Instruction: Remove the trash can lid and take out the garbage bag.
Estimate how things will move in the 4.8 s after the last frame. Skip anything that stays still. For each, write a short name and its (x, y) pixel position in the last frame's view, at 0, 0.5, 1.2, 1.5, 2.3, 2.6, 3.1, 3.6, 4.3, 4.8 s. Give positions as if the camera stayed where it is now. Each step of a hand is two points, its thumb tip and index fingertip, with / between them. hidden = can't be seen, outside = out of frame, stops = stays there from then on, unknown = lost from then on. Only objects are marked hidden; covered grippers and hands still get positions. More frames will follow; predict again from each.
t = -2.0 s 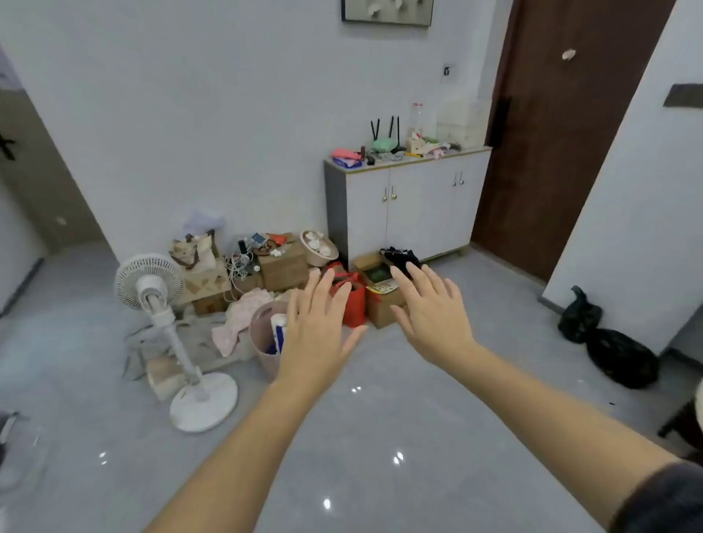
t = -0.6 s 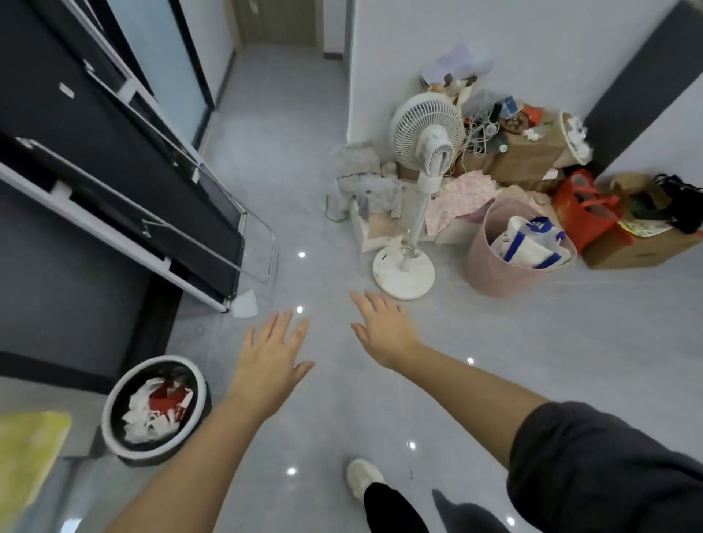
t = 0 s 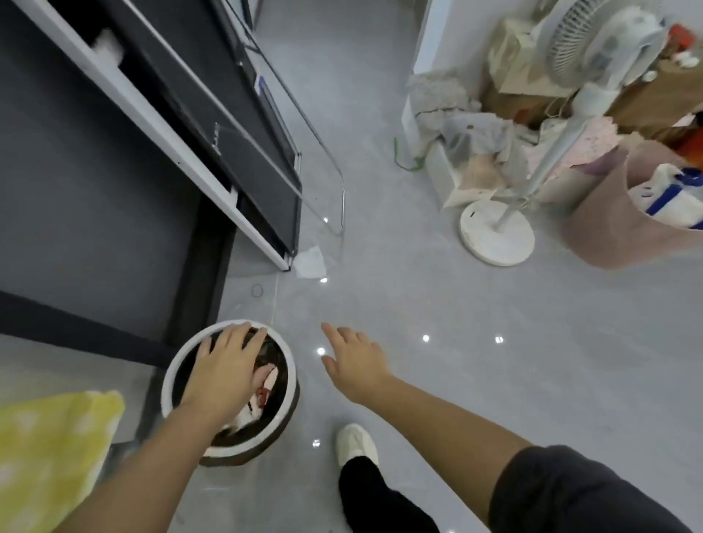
white plastic trash can rim lid: (228, 388) (233, 393) (234, 380) (240, 372) (336, 313) (333, 334) (316, 352) stops
black garbage bag with trash: (247, 401) (247, 401) (247, 401) (247, 401) (247, 401) (247, 401) (235, 392) (232, 399) (221, 411) (215, 414)
left hand: (268, 366)/(263, 333) (183, 364)/(173, 350) (176, 355)/(172, 357) (180, 347)/(187, 350) (180, 362)/(178, 354) (180, 365)/(179, 356) (196, 397)/(215, 400) (184, 426)/(191, 424) (211, 447)/(215, 446) (182, 419)/(190, 420)
right hand: (326, 353)/(327, 320) (278, 349)/(285, 344) (287, 332)/(293, 331) (295, 329)/(303, 329) (354, 341)/(354, 342) (344, 360)/(343, 365) (293, 344)/(290, 361) (301, 370)/(297, 379) (295, 387)/(288, 387) (296, 367)/(287, 367)

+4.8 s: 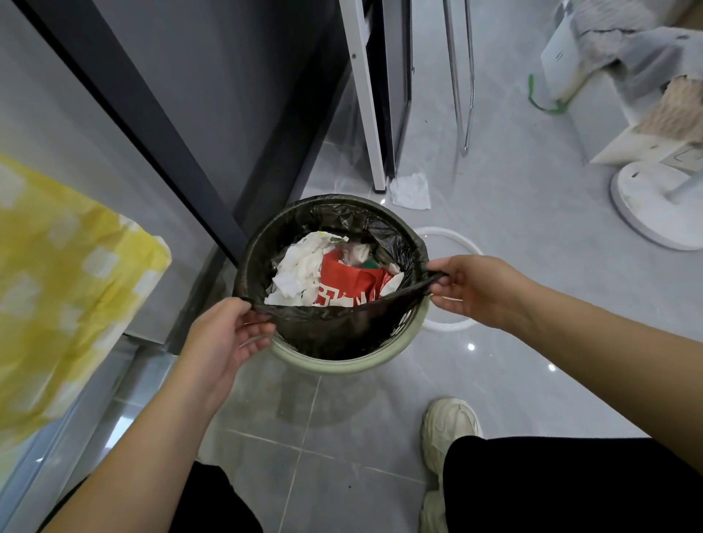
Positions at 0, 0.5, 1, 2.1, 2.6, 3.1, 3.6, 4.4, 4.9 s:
black garbage bag with trash: (335, 279) (341, 275) (348, 291) (367, 312) (362, 303) (359, 303) (354, 295) (382, 312) (361, 314)
left hand: (248, 306)/(261, 309) (259, 292)/(260, 314) (234, 293)/(236, 313) (262, 245)/(261, 264) (267, 237)/(267, 255) (280, 235)/(271, 258) (247, 205)/(252, 224) (325, 304)/(288, 279) (276, 298)/(279, 300)
right hand: (438, 273)/(424, 269) (435, 284)/(436, 276) (461, 291)/(460, 307) (463, 258)/(463, 252) (435, 253)/(436, 261) (434, 230)/(433, 245) (451, 214)/(445, 234) (477, 252)/(462, 260) (374, 288)/(392, 276)

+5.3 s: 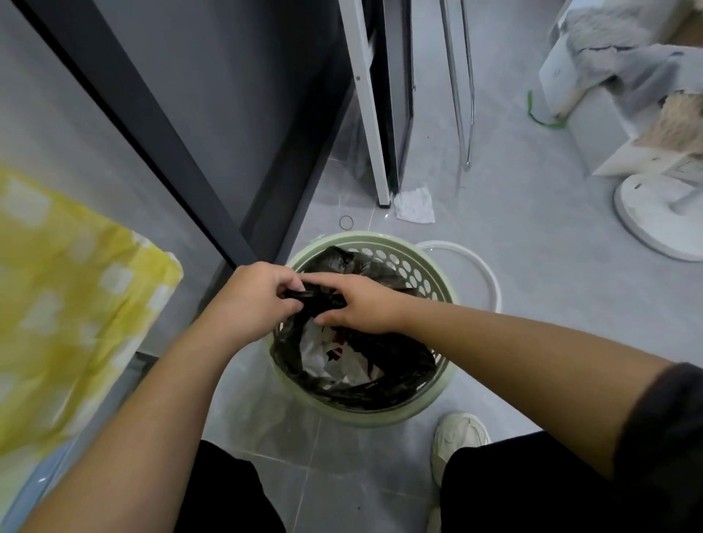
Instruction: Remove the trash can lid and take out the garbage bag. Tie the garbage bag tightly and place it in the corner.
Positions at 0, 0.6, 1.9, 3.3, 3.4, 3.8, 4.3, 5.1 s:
white plastic trash can rim lid: (456, 288) (456, 288) (456, 288) (456, 288) (456, 288) (502, 268) (601, 216) (405, 285)
black garbage bag with trash: (351, 334) (348, 337) (437, 233) (570, 284) (564, 284) (562, 282) (582, 282) (502, 302)
left hand: (300, 303)/(306, 303) (264, 312)/(260, 322) (248, 269)/(250, 289) (435, 315)/(416, 313) (429, 314)/(403, 314) (414, 303)/(392, 300) (489, 216)/(475, 213) (293, 275)/(285, 280)
right hand: (315, 321)/(298, 274) (301, 294)/(313, 307) (516, 90)/(502, 90) (614, 254)/(600, 259) (600, 258)/(588, 262) (584, 272)/(578, 280) (642, 254)/(629, 254) (546, 257)/(528, 260)

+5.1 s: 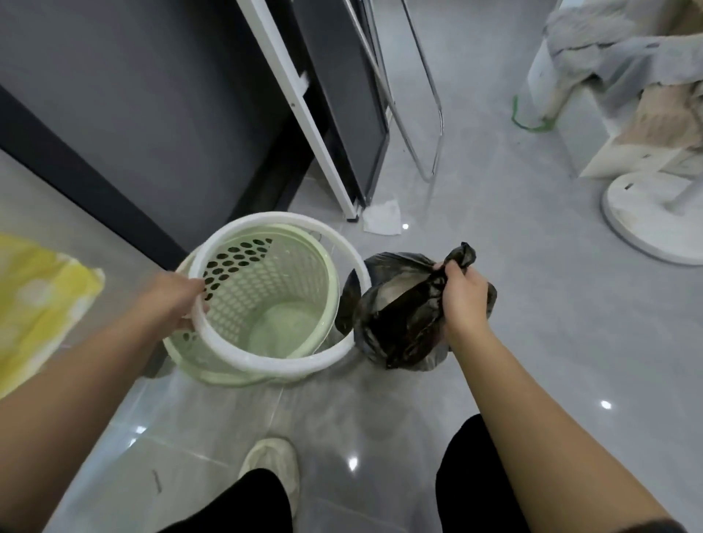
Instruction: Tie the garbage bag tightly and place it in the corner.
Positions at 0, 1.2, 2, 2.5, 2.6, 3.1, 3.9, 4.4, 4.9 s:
white plastic trash can rim lid: (280, 293) (248, 300) stops
black garbage bag with trash: (406, 310) (391, 322) (427, 340) (416, 344) (417, 344) (418, 341) (419, 353) (422, 353) (427, 363)
left hand: (199, 287)/(198, 292) (317, 278)/(312, 257) (391, 288)/(401, 290) (407, 308)/(420, 306) (407, 304)/(418, 301) (420, 339)/(407, 304) (434, 316)/(435, 303) (428, 312)/(439, 309) (430, 297)/(429, 311)
right hand: (448, 264)/(431, 268) (420, 271)/(403, 278) (422, 297)/(441, 307) (416, 307)/(411, 296) (412, 312)/(398, 306) (424, 290)/(414, 300) (459, 291)/(446, 288) (473, 295)/(458, 289) (462, 313)/(450, 303)

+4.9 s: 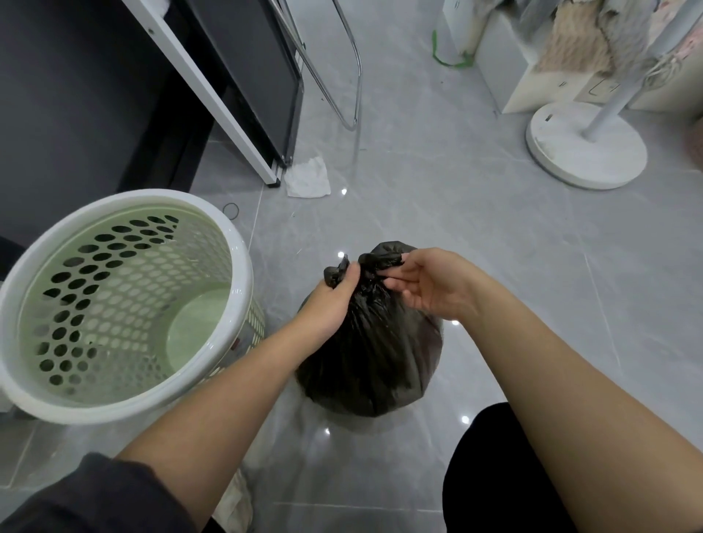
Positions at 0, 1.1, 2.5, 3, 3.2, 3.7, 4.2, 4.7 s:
black garbage bag with trash: (370, 335) (362, 347) (342, 337) (320, 329) (319, 328) (328, 328) (357, 331) (370, 347)
left hand: (362, 259)/(366, 275) (388, 283)/(382, 290) (343, 261)/(351, 278) (309, 258)/(323, 261) (312, 251)/(322, 250) (300, 230)/(306, 219) (319, 293)/(316, 300) (331, 304)/(332, 307)
right hand: (401, 272)/(386, 263) (397, 265)/(390, 267) (346, 291)/(330, 267) (275, 312)/(288, 254) (286, 285)/(293, 266) (323, 269)/(322, 277) (334, 267)/(326, 265) (343, 290)/(336, 286)

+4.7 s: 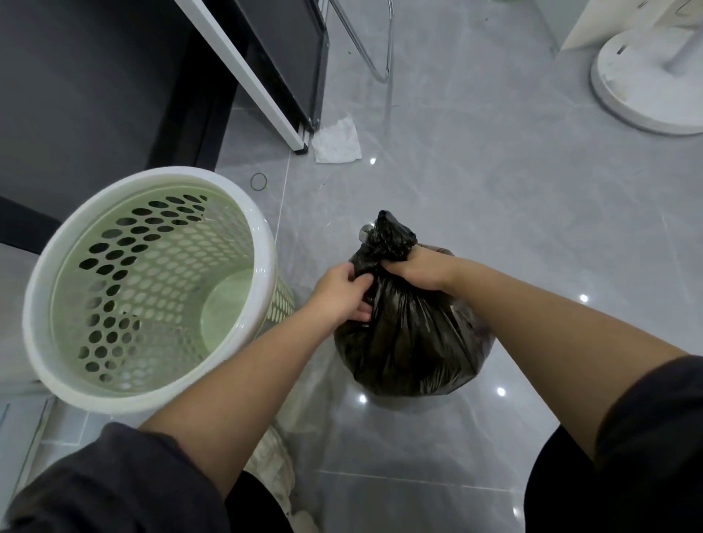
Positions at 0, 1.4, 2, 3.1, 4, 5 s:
black garbage bag with trash: (411, 321) (413, 358) (411, 365) (395, 362) (388, 311) (398, 316)
left hand: (367, 275)/(368, 279) (360, 286)/(350, 294) (371, 295)/(405, 254) (366, 284)/(373, 243) (357, 258)/(341, 286) (375, 237)/(361, 268)
right hand: (380, 260)/(372, 256) (377, 307)/(385, 318) (386, 290)/(411, 306) (364, 290)/(388, 312) (373, 282)/(401, 263) (381, 266)/(415, 262)

